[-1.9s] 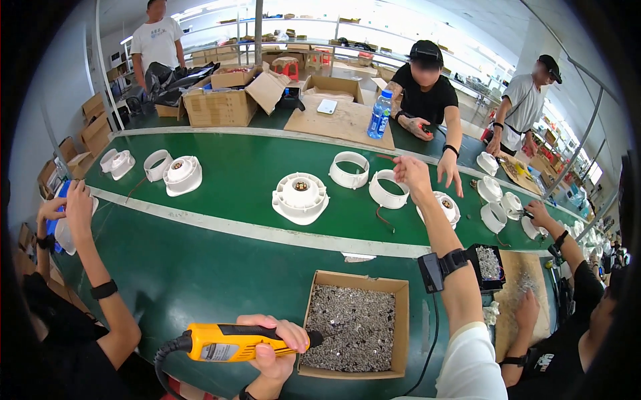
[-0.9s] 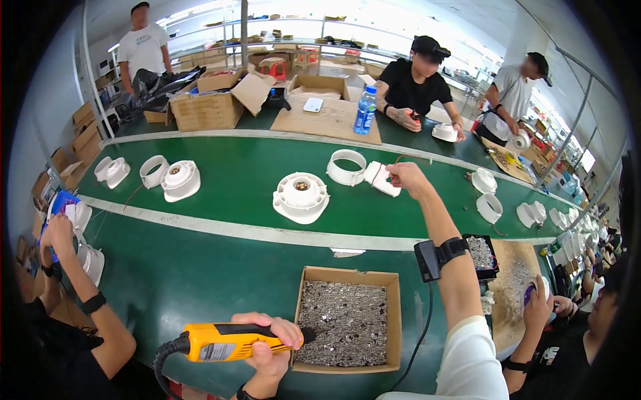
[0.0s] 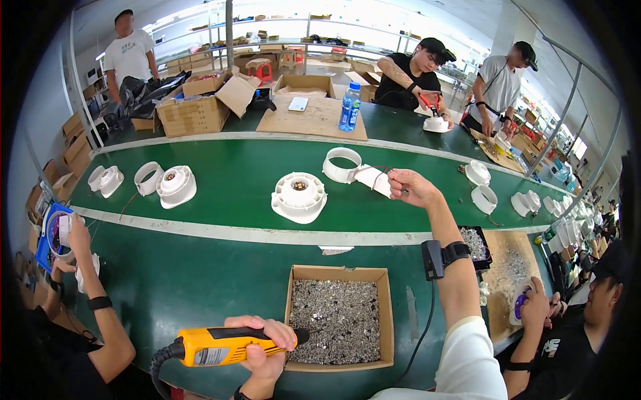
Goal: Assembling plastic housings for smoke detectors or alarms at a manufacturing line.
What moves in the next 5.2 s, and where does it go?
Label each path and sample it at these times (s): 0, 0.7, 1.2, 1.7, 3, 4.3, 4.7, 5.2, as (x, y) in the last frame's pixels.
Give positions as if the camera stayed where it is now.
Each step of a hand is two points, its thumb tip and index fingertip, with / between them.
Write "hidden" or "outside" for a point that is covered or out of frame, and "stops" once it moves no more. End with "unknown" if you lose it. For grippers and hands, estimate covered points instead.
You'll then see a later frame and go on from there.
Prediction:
yellow electric screwdriver: (233, 346) (238, 346) (240, 359) (248, 364) (234, 301) (228, 305) stops
white plastic ring: (374, 180) (440, 203) stops
red and black wire: (381, 172) (421, 160) (441, 186) stops
left hand: (249, 349)/(255, 322) (253, 351)/(259, 322) (266, 364)/(267, 332) (298, 370)/(288, 324) (210, 285)/(229, 282) (216, 292)/(227, 284) (221, 293)/(233, 285) (220, 292)/(232, 285)
right hand: (394, 170)/(398, 180) (422, 167)/(418, 169) (410, 207)/(413, 206) (353, 260)/(346, 257) (313, 319)/(320, 315) stops

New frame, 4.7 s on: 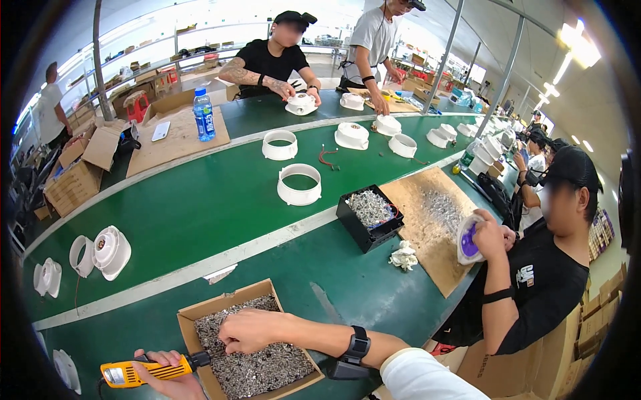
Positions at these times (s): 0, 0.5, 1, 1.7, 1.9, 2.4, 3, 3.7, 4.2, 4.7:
yellow electric screwdriver: (148, 371) (148, 370) (147, 370) hidden hidden hidden hidden outside (169, 396) (186, 387)
white plastic ring with red wire: (82, 256) (82, 256) (82, 256) (82, 256) (105, 246) (100, 230) (245, 330) (247, 334) (248, 338) (247, 339)
right hand: (232, 352)/(238, 345) (232, 351)/(237, 344) (232, 350)/(236, 342) (121, 273)/(121, 266) (113, 270)/(105, 258) (90, 268)/(88, 262) (268, 361)/(256, 359) (272, 362)/(270, 359) stops

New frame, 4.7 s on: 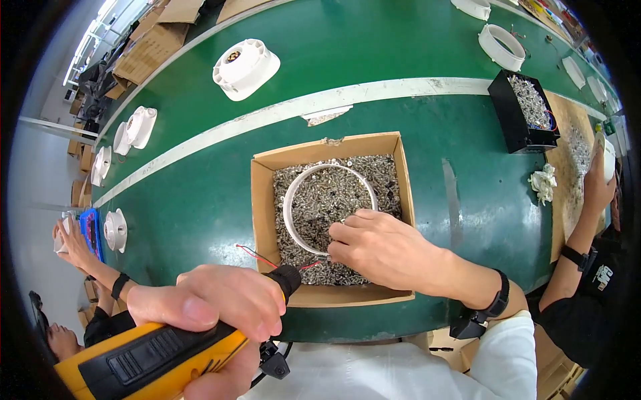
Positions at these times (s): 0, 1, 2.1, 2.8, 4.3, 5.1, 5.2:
yellow electric screwdriver: (165, 355) (152, 342) (208, 383) (136, 352) (218, 306) (223, 274) (155, 340)
white plastic ring with red wire: (330, 209) (335, 208) (327, 211) (322, 206) (431, 14) stops
white plastic ring with red wire: (122, 138) (122, 138) (122, 138) (122, 138) (122, 138) (175, 96) (152, 95)
left hand: outside/(184, 301) outside/(182, 282) outside/(258, 315) (141, 365)/(146, 313) (131, 237)/(138, 228) (220, 313)/(213, 293) (167, 358)/(150, 328)
right hand: (349, 259)/(349, 254) (349, 258)/(349, 253) (346, 259)/(349, 257) (324, 261)/(327, 251) (157, 135)/(152, 122) (145, 134)/(144, 132) (132, 135)/(131, 130)

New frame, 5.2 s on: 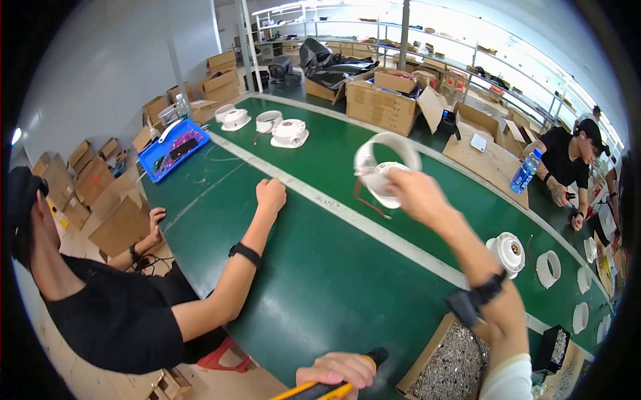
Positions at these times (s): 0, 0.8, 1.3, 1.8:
yellow electric screwdriver: (325, 388) outside (511, 393) (522, 384)
white plastic ring with red wire: (387, 160) (463, 359) (468, 356) (472, 358)
left hand: outside/(333, 375) outside/(480, 379) outside/(503, 371) outside/(514, 369)
right hand: (395, 191)/(395, 186) (438, 387)/(442, 384) (443, 386)/(443, 382) (447, 387)/(446, 384)

